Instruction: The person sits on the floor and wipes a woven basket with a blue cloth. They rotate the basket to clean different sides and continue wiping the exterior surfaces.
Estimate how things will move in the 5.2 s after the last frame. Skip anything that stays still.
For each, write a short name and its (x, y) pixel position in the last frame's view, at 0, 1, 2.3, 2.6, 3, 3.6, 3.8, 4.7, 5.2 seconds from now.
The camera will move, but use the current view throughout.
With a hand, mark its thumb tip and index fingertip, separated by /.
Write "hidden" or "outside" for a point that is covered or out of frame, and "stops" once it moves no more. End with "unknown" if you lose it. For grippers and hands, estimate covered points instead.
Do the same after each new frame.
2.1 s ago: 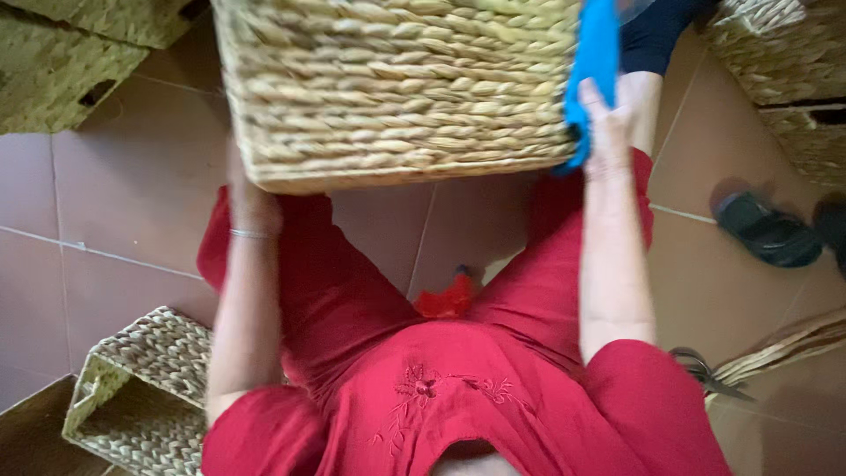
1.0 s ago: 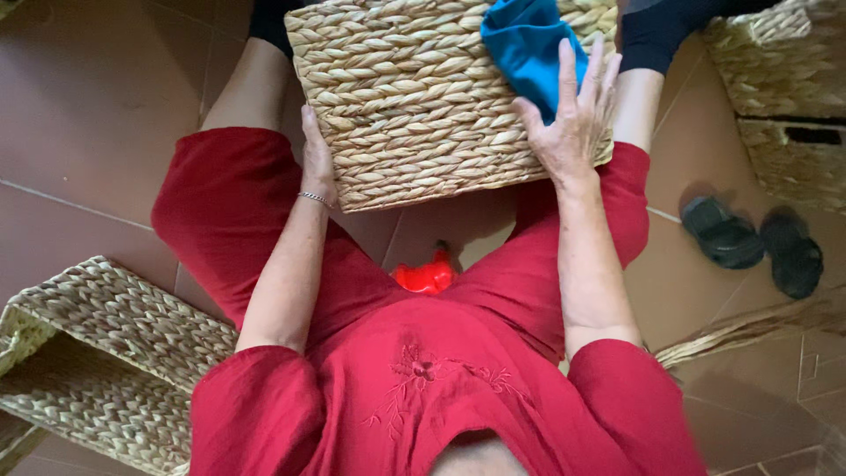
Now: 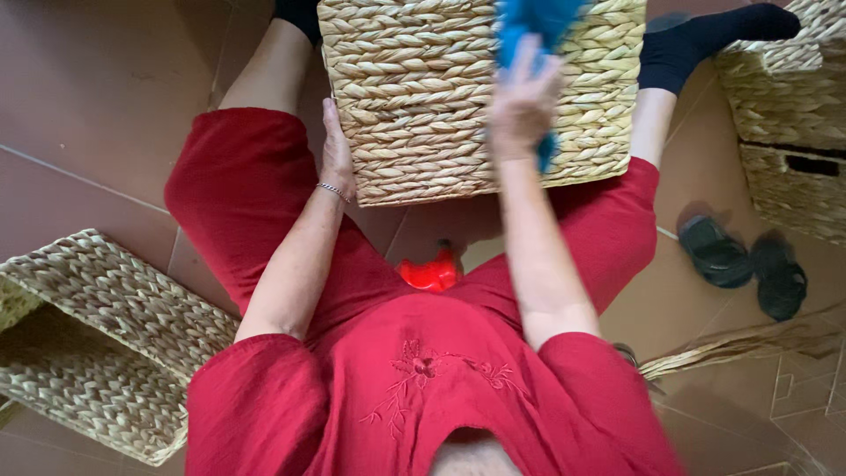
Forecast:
woven rectangular basket: (478, 90) (477, 94) (471, 98) (467, 97) (468, 99) (470, 101) (462, 98) (503, 103) (527, 98)
blue cloth: (535, 40) (413, 108) (525, 47) (604, 74) (405, 171) (637, 90) (624, 80) (656, 68) (386, 157)
left hand: (322, 103)/(350, 98) (323, 104)/(358, 98) (318, 108)/(350, 103) (321, 108)/(352, 99) (316, 106)/(348, 100) (293, 32)/(331, 38) (300, 23)/(327, 25) (429, 215)/(351, 145) (429, 215)/(391, 155)
right hand: (505, 71)/(538, 37) (435, 156)/(435, 123) (534, 53)/(528, 13) (584, 92)/(623, 58) (443, 198)/(426, 173) (662, 52)/(666, 36) (636, 43)/(653, 18) (657, 66)/(717, 34) (407, 183)/(383, 155)

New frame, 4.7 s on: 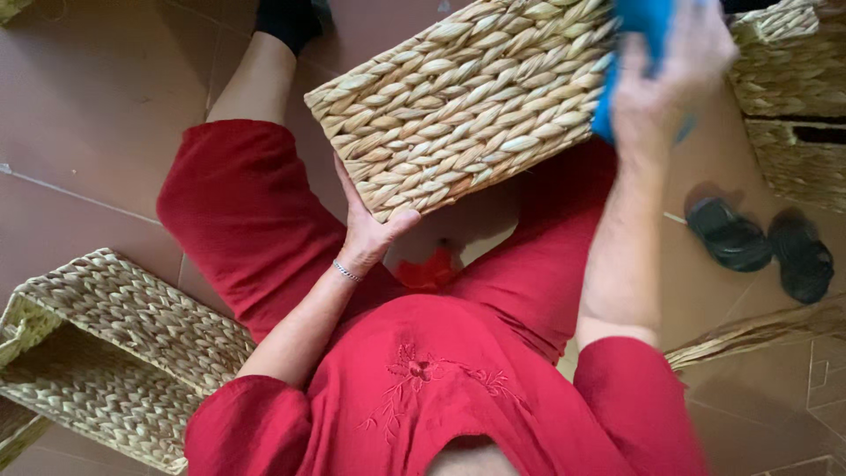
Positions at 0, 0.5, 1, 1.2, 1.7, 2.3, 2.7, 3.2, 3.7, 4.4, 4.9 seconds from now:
woven rectangular basket: (482, 95) (510, 88) (502, 88) (509, 84) (505, 90) (509, 87) (500, 90) (506, 89) (497, 89) (500, 93) (492, 88)
blue cloth: (637, 46) (366, 157) (653, 67) (378, 122) (652, 15) (393, 154) (702, 63) (370, 180) (659, 33) (633, 54) (596, 76)
left hand: (416, 213)/(336, 149) (423, 214)/(378, 157) (433, 218)/(343, 150) (423, 211)/(359, 153) (431, 216)/(343, 144) (423, 214)/(362, 156) (429, 215)/(341, 143) (420, 223)/(359, 154) (428, 213)/(339, 143) (402, 226)/(337, 135) (393, 200)/(319, 109)
right hand: (637, 44)/(697, 4) (389, 181)/(363, 156) (599, 2)/outside (403, 154)/(390, 117) (651, 24)/outside (405, 181)/(393, 159) (653, 21)/outside (391, 209)/(371, 189) (616, 58)/(638, 22) (616, 111)/(633, 81) (552, 141)/(582, 110)

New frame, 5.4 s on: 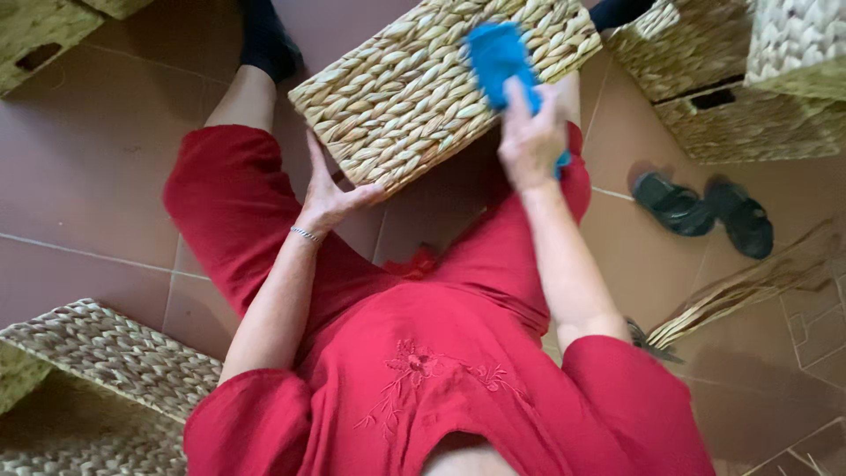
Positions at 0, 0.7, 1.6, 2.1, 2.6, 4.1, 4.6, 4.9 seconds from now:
woven rectangular basket: (443, 86) (450, 71) (498, 28) outside (647, 1) outside stops
blue cloth: (502, 63) (540, 31) (626, 56) (644, 34) (723, 0) outside outside outside
woven rectangular basket: (93, 399) (93, 399) (93, 399) (93, 399) (93, 399) (99, 458) outside outside
left hand: (379, 190)/(306, 126) (339, 127)/(299, 111) unknown
right hand: (506, 107)/(508, 82) (534, 70)/(547, 25) (673, 12)/(685, 1) (690, 7)/outside (721, 9)/outside outside outside outside

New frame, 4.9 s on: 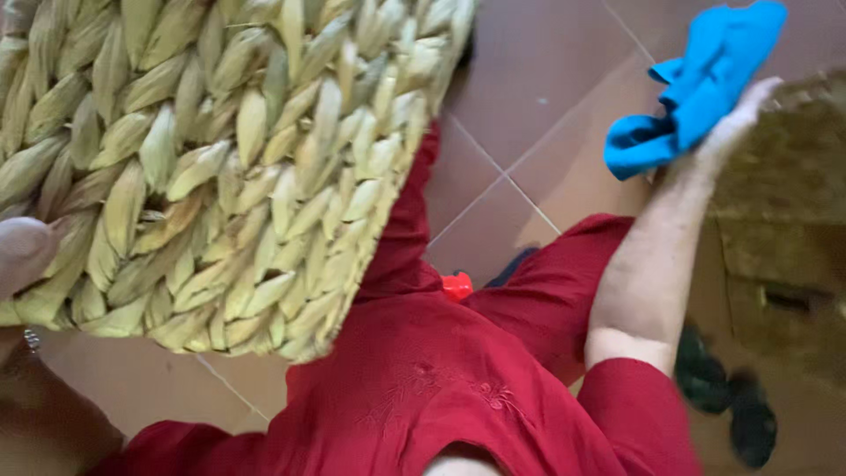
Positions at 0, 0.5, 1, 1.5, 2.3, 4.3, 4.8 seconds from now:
blue cloth: (701, 90) (729, 174) (508, 213) (636, 60) (656, 92) (587, 150) (624, 162)
woven rectangular basket: (225, 165) (646, 105) (579, 120) (562, 124) (554, 121) (527, 170) (534, 166)
left hand: (108, 205)/(109, 200) (467, 127)/(463, 136) (438, 176)/(452, 189) (445, 178)/(459, 195) (445, 173)/(468, 188) (436, 165)/(465, 181) (447, 169)/(469, 178)
right hand: (784, 75)/(718, 42) (778, 161)/(793, 142) (515, 238)/(505, 215) (619, 66)/(614, 18) (639, 49)/(632, 14) (541, 171)/(531, 137) unknown

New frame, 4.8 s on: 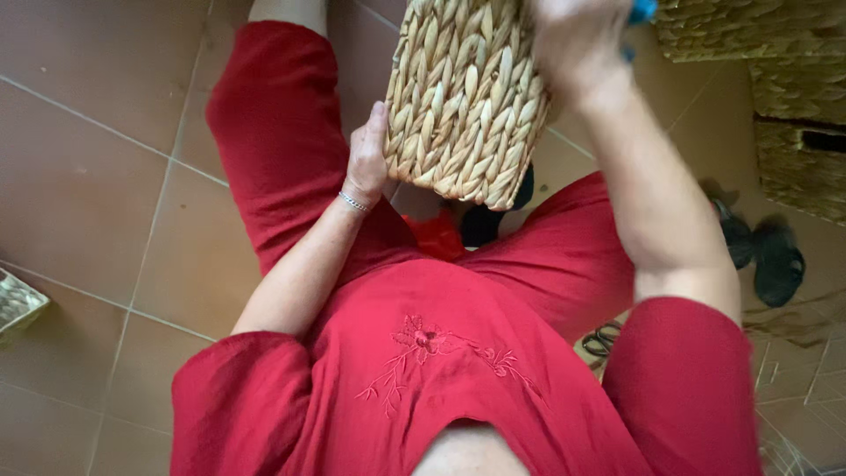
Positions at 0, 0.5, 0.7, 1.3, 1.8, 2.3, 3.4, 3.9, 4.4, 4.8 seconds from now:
blue cloth: (598, 40) (648, 35) outside (580, 119) (532, 151) outside outside outside outside outside
woven rectangular basket: (469, 93) (481, 74) (474, 69) (498, 35) (462, 115) (413, 38) outside outside stops
left hand: (376, 106)/(410, 104) (393, 114)/(417, 116) (398, 132)/(408, 126) (438, 160)/(436, 128) (283, 98)/(345, 84) (171, 9)/outside (406, 148)/(276, 37) (392, 113)/outside (386, 116)/outside (387, 112)/outside

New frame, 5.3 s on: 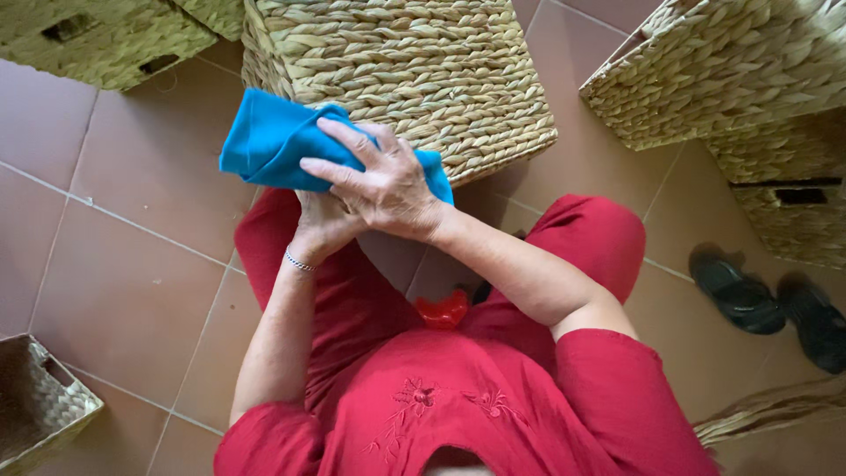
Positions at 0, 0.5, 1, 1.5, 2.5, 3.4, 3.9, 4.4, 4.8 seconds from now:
blue cloth: (304, 148) (533, 81) (321, 84) (553, 59) (561, 115) (567, 121) (472, 165) (623, 63) (451, 139)
woven rectangular basket: (397, 82) (392, 88) (401, 88) (394, 88) (399, 89) (427, 87) (514, 95) (501, 108) (511, 77)
left hand: (380, 206)/(345, 148) (393, 219)/(300, 117) (400, 219)/(306, 123) (399, 222)/(305, 125) (323, 179)/(289, 152) (368, 128)/(372, 114) (405, 124)/(437, 100) (428, 119)/(447, 94) (400, 116)/(439, 108)
right hand: (330, 186)/(298, 163) (523, 104)/(527, 78) (368, 142)/(351, 102) (537, 71)/(541, 46) (549, 116)/(563, 95) (573, 122)/(585, 96) (493, 228)/(480, 187) (529, 33)/outside (488, 192)/(475, 163)

